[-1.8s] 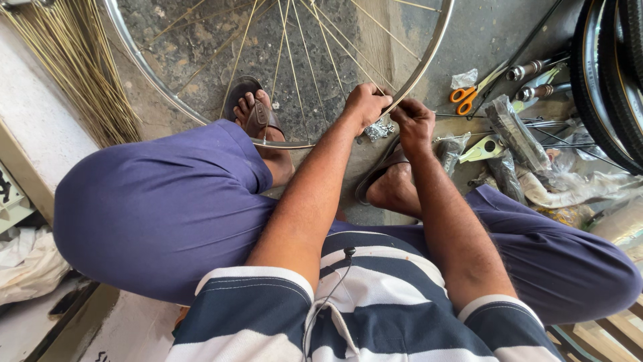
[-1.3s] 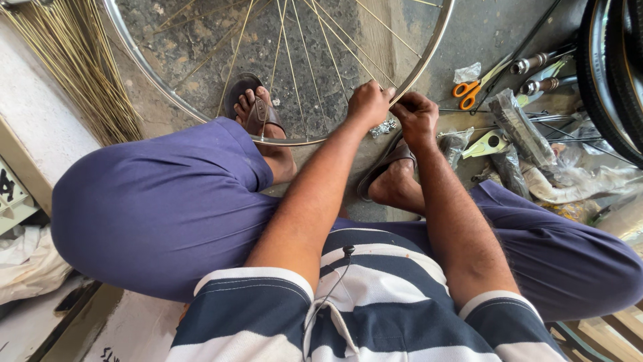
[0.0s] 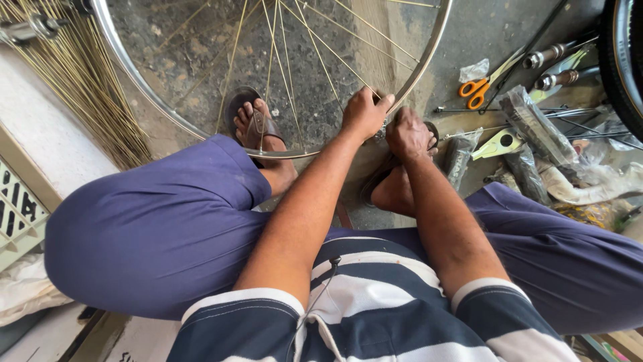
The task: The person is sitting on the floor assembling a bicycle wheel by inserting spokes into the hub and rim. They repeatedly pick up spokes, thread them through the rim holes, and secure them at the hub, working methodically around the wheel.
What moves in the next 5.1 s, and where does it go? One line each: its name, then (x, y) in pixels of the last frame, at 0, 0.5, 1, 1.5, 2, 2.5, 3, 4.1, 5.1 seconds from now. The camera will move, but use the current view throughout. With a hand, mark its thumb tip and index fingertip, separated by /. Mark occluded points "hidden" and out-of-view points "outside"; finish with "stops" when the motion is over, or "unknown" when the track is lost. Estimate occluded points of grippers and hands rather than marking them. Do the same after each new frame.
silver bicycle wheel with brass-coloured spokes: (271, 40) (271, 19) (276, 12) (279, 26) (294, 50) (280, 63) (284, 65) outside outside
left hand: (392, 98)/(381, 100) (391, 96)/(380, 97) (391, 96)/(384, 100) (381, 93)/(368, 85) (359, 106)/(358, 107) (372, 107)/(363, 99) (369, 107)/(362, 102) (370, 134)/(376, 111) (377, 125)/(381, 104)
right hand: (393, 122)/(399, 119) (383, 132)/(382, 124) (381, 135)/(378, 132) (380, 133)/(375, 124) (386, 132)/(382, 126) (374, 129)/(381, 124) (372, 124)/(386, 122) (371, 130)/(373, 127) (372, 129)/(374, 126)

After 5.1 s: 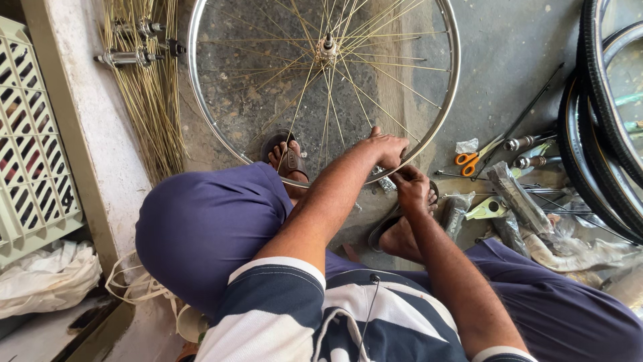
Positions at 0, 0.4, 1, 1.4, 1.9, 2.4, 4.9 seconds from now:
silver bicycle wheel with brass-coloured spokes: (325, 52) (329, 52) (332, 51) (333, 52) (334, 55) (325, 58) (421, 64)
left hand: (396, 170)/(400, 154) (396, 170)/(402, 153) (397, 172)/(402, 157) (400, 172)/(403, 157) (397, 170)/(403, 158) (410, 140)/(416, 136) unknown
right hand: (391, 174)/(393, 171) (392, 174)/(394, 172) (392, 175)/(395, 171) (393, 174)/(396, 170) (393, 175)/(396, 171) (396, 175)/(394, 169) (428, 105)/(439, 69)

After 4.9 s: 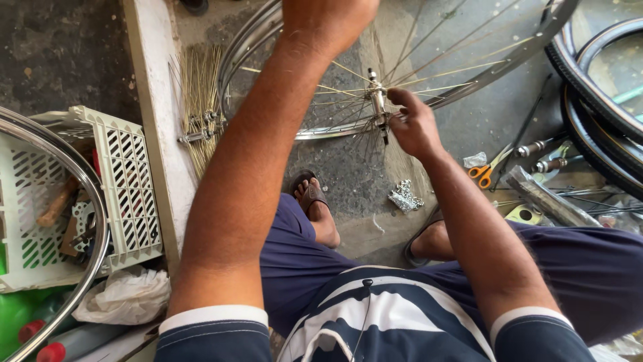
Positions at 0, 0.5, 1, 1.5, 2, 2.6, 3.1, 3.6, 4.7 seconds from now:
silver bicycle wheel with brass-coloured spokes: (380, 90) (398, 82) (406, 78) (391, 57) (358, 70) (351, 77) stops
right hand: (394, 115)/(392, 91) (392, 119)/(395, 107) (402, 116)/(401, 108) (424, 93)/(428, 94) (401, 144)/(399, 147) (346, 154)/(346, 161) (349, 156)/(359, 150) (369, 95)/(370, 88) (365, 120)/(366, 118)

